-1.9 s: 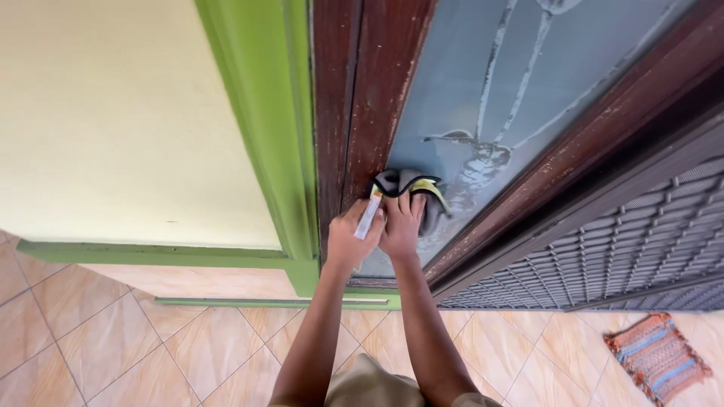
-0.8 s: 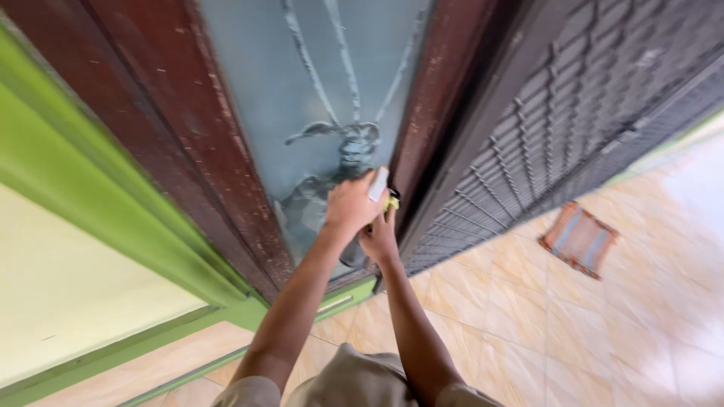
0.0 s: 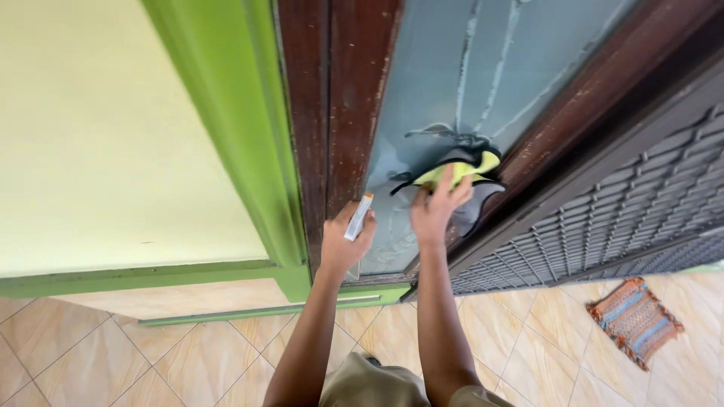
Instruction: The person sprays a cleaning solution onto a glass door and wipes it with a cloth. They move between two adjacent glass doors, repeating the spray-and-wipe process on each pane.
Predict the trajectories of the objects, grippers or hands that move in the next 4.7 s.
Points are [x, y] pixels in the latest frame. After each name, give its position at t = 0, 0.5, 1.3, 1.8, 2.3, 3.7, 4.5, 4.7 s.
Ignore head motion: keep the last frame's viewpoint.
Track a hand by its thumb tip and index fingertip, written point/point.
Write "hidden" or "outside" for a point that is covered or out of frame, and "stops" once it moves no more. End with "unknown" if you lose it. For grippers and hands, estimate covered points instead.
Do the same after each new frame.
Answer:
clear spray bottle with orange nozzle: [358, 222] [336, 236] [367, 231] [424, 214] [448, 211] [358, 225] [461, 196] [478, 190]
gray and yellow cloth: [458, 182] [408, 184] [400, 207] [469, 183] [467, 181] [387, 230] [494, 180] [468, 217]
left hand: [370, 214]/[371, 219] [351, 230]/[350, 237] [383, 224]/[385, 224] [436, 208]/[435, 210] [456, 203]/[452, 201] [369, 217]/[369, 218] [476, 194]/[469, 193] [488, 197]/[479, 185]
right hand: [427, 189]/[446, 164] [396, 196]/[412, 168] [379, 219]/[397, 194] [452, 185]/[475, 166] [447, 195]/[465, 167] [382, 234]/[391, 218] [474, 195]/[495, 161] [438, 228]/[455, 200]

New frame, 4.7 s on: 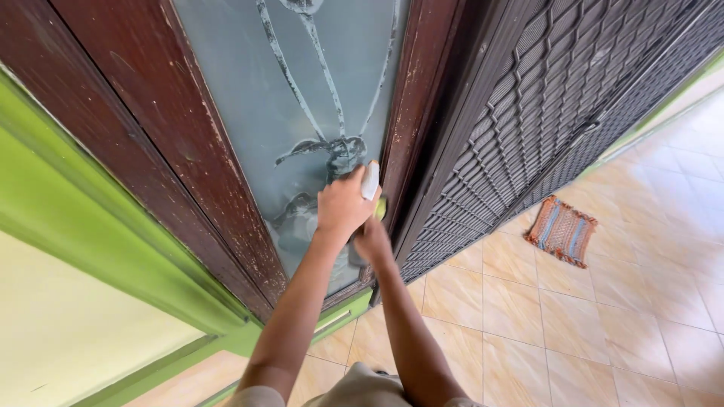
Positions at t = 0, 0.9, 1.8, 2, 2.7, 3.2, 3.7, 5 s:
clear spray bottle with orange nozzle: [370, 183] [258, 229] [228, 215] [231, 216] [300, 182] [332, 167] [278, 185] [304, 184]
gray and yellow cloth: [379, 208] [347, 156] [282, 158] [283, 132] [338, 171] [362, 167] [315, 160] [361, 170]
left hand: [380, 186]/[369, 178] [271, 211]/[272, 215] [240, 192]/[245, 202] [242, 194]/[248, 205] [314, 163]/[316, 169] [346, 150]/[349, 159] [294, 165]/[299, 175] [319, 169]/[319, 179]
right hand: [357, 229]/[361, 198] [328, 170]/[339, 142] [279, 170]/[277, 149] [277, 137]/[278, 109] [331, 179]/[330, 163] [355, 171]/[363, 145] [299, 175]/[308, 140] [347, 180]/[351, 159]

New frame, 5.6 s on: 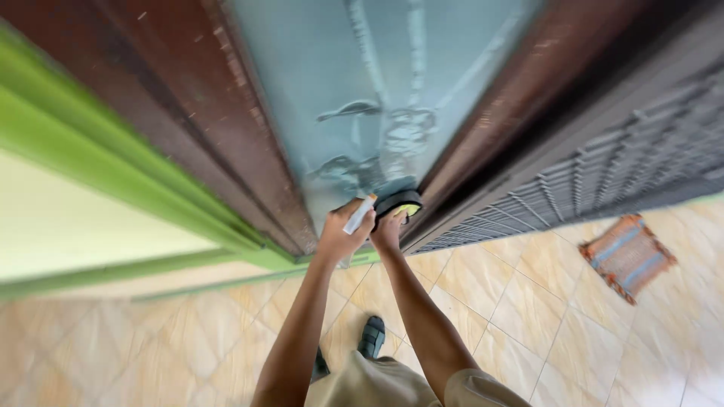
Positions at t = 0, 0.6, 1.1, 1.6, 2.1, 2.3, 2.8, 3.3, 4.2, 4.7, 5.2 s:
clear spray bottle with orange nozzle: [358, 218] [303, 238] [378, 226] [315, 240] [349, 225] [378, 220] [255, 298] outside outside outside outside
gray and yellow cloth: [398, 205] [328, 217] [404, 201] [341, 211] [398, 185] [417, 189] [314, 239] outside outside outside outside
left hand: [371, 211]/[370, 214] [314, 229]/[311, 227] [391, 222]/[391, 222] [327, 230]/[323, 230] [361, 212]/[365, 212] [391, 212]/[391, 211] [269, 284]/[270, 285] outside outside outside outside
right hand: [373, 219]/[401, 205] [320, 236]/[316, 220] [394, 218]/[398, 198] [335, 225]/[332, 210] [389, 191]/[411, 162] [407, 201]/[423, 168] [315, 247]/[326, 201] outside/[61, 361] outside outside outside

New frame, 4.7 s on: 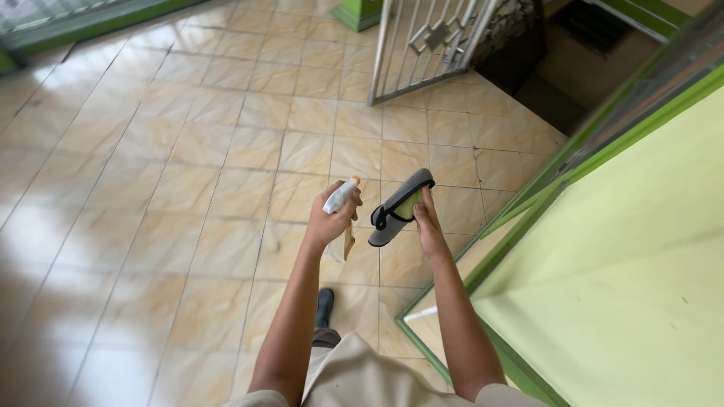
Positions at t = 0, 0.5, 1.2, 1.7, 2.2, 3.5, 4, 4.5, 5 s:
clear spray bottle with orange nozzle: [339, 203] [413, 81] [556, 5] outside outside outside outside outside outside
gray and yellow cloth: [402, 208] [455, 122] [581, 56] [683, 38] outside outside outside [715, 62] outside
left hand: [356, 194]/[358, 196] [426, 80]/[428, 83] [569, 5]/[567, 10] outside outside outside outside outside outside
right hand: [420, 205]/[426, 184] [455, 124]/[486, 108] [577, 59]/[615, 52] [669, 38]/[714, 40] outside outside [721, 54]/outside [696, 61]/[712, 61] [715, 53]/outside

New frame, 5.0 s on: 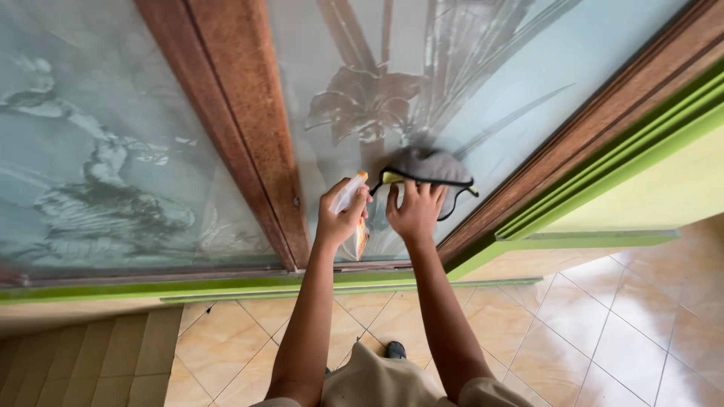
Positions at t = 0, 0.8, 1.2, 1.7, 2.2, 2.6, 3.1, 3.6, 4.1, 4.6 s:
clear spray bottle with orange nozzle: [350, 200] [440, 184] [370, 201] [289, 220] [317, 218] [382, 209] [422, 207] [335, 221] [284, 236] [367, 211]
gray and yellow cloth: [427, 174] [484, 186] [461, 189] [347, 199] [372, 199] [430, 191] [472, 192] [410, 193] [346, 195] [430, 181]
left hand: [364, 189]/[368, 191] [457, 178]/[458, 183] [384, 192]/[386, 196] [301, 209]/[308, 212] [328, 207]/[333, 209] [395, 201]/[397, 204] [433, 202]/[436, 207] [349, 209]/[354, 213] [296, 223]/[301, 224] [381, 200]/[383, 203]
right hand: [396, 191]/[404, 169] [460, 200]/[464, 187] [430, 188]/[452, 172] [311, 216]/[316, 191] [349, 217]/[347, 208] [417, 210]/[418, 190] [456, 206]/[467, 182] [373, 202]/[385, 173] [315, 211]/[311, 184] [410, 199]/[418, 170]

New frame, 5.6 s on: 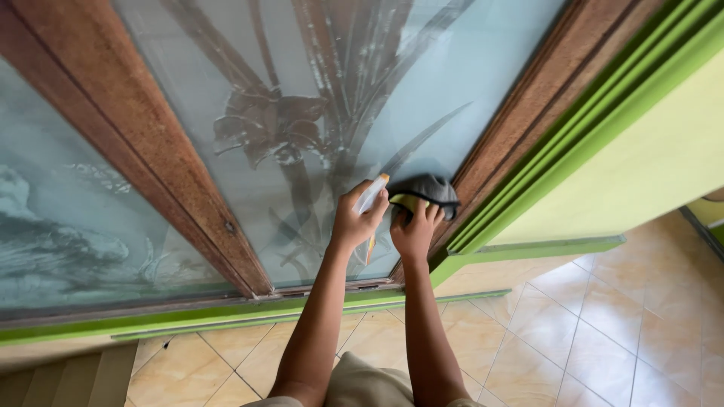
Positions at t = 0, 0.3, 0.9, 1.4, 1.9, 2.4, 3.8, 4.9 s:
clear spray bottle with orange nozzle: [370, 200] [299, 209] [202, 236] [269, 223] [364, 210] [292, 230] [337, 225] [199, 253]
gray and yellow cloth: [424, 196] [411, 180] [295, 190] [352, 207] [416, 205] [396, 207] [398, 207] [286, 216]
left hand: [381, 193]/[385, 201] [315, 198]/[320, 201] [216, 219]/[223, 223] [283, 213]/[287, 215] [373, 203]/[372, 209] [301, 219]/[304, 223] [351, 218]/[352, 221] [213, 237]/[217, 241]
right hand: [404, 215]/[421, 187] [379, 184]/[399, 154] [256, 217]/[251, 192] [328, 225]/[322, 209] [399, 226]/[402, 197] [363, 212]/[386, 187] [382, 223]/[389, 198] [248, 236]/[249, 220]

